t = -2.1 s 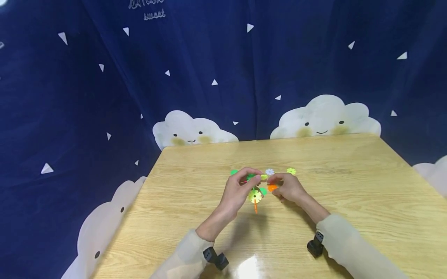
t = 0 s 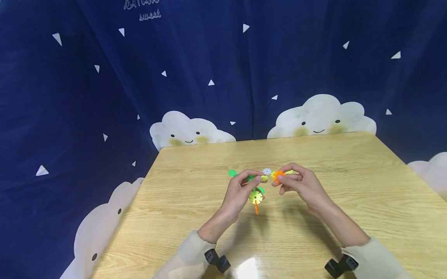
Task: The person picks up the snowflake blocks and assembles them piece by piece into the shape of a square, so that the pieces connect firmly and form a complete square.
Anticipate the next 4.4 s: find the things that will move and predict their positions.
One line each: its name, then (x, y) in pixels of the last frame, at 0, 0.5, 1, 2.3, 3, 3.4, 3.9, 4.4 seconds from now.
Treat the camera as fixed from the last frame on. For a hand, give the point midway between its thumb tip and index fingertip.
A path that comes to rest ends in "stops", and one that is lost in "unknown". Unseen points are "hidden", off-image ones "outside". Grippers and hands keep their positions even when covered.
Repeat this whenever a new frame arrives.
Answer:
orange snowflake block: (279, 176) (279, 174) (277, 175) (274, 177) (270, 178) (266, 181) (261, 178) (260, 177)
right hand: (279, 176) (279, 174) (278, 173) (275, 175) (273, 173) (270, 174) (275, 169) (275, 170)

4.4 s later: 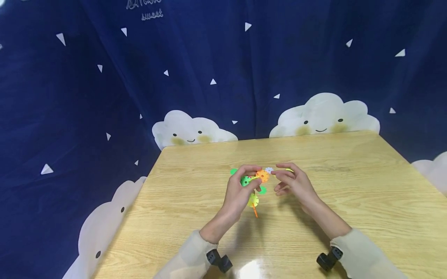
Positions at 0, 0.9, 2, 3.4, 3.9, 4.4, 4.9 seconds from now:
green snowflake block: (263, 190) (263, 190) (264, 191) (279, 175) (279, 176) stops
left hand: (263, 174) (261, 175) (265, 175) (270, 177) stops
right hand: (277, 169) (267, 179) (265, 192) (281, 175) (283, 176) (284, 177) (281, 180)

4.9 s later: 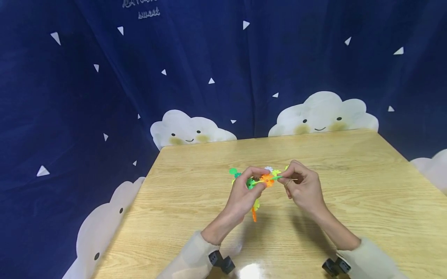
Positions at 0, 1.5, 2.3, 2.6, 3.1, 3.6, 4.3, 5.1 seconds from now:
chain of connected snowflake blocks: (256, 194) (262, 210) stops
orange snowflake block: (267, 181) (267, 193) (263, 194) (262, 194) (263, 194) (264, 195) stops
green snowflake block: (277, 178) (272, 180) (268, 181) (267, 181) (267, 181) (269, 181) (269, 182) (272, 183)
yellow snowflake block: (287, 167) (287, 167) (287, 167) (287, 167) (289, 169) (289, 171) (291, 174) (292, 176)
right hand: (281, 180) (271, 180) (288, 163) (293, 161) (291, 166) (290, 170) stops

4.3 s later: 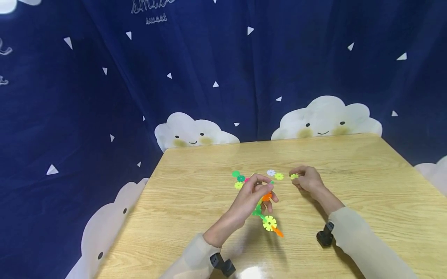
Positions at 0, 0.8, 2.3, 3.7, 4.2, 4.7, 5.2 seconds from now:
chain of connected snowflake blocks: (262, 212) (264, 213) (266, 212) (267, 214) (256, 216) stops
orange snowflake block: (267, 198) (269, 198) (271, 196) (267, 201) (258, 203) (255, 201) (253, 200)
yellow snowflake block: (294, 177) (294, 178) (280, 177) (272, 186) (260, 185) (258, 182) (255, 180)
left hand: (275, 184) (278, 185) (278, 184) (272, 185) (262, 181) (258, 179) (254, 178)
right hand: (293, 177) (292, 176) (277, 172) (266, 178) (271, 165) (285, 159) (287, 160)

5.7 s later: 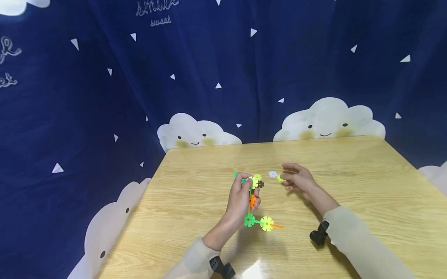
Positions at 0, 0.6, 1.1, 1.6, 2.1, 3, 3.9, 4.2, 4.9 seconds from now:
chain of connected snowflake blocks: (253, 215) (256, 215) (257, 216) (259, 216) (260, 214) (262, 217) (265, 221) (269, 223) (264, 217)
orange snowflake block: (253, 201) (256, 201) (257, 201) (259, 202) (260, 200) (263, 203) (263, 208) (266, 210) (257, 206)
yellow snowflake block: (256, 181) (258, 182) (259, 182) (260, 183) (261, 182) (264, 185) (261, 189) (262, 191) (248, 185)
yellow snowflake block: (280, 178) (281, 178) (285, 184) (281, 190) (278, 182) (273, 184) (269, 189) (270, 190) (260, 184)
left hand: (255, 179) (259, 180) (260, 180) (262, 180) (262, 178) (263, 183) (258, 186) (262, 186) (258, 179)
right hand: (283, 170) (283, 179) (283, 186) (281, 189) (279, 180) (275, 187) (270, 191) (273, 192) (261, 186)

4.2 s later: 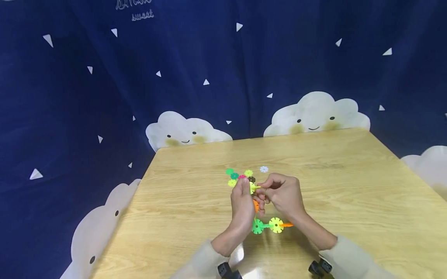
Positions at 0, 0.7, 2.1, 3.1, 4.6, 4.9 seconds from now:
chain of connected snowflake blocks: (259, 219) (254, 213) (239, 211) (243, 211) stops
orange snowflake block: (256, 206) (248, 203) (235, 199) (239, 198) (243, 200) (243, 200)
yellow snowflake block: (252, 188) (238, 182) (226, 180) (229, 178) (234, 180) (234, 179)
yellow snowflake block: (258, 187) (248, 180) (237, 178) (241, 177) (245, 179) (245, 178)
dark brown snowflake block: (252, 179) (252, 179) (252, 179) (253, 182) (255, 190) (260, 184)
left hand: (252, 183) (247, 176) (237, 175) (241, 174) (245, 175) (246, 175)
right hand: (262, 188) (250, 183) (256, 171) (253, 180) (257, 188) (260, 181)

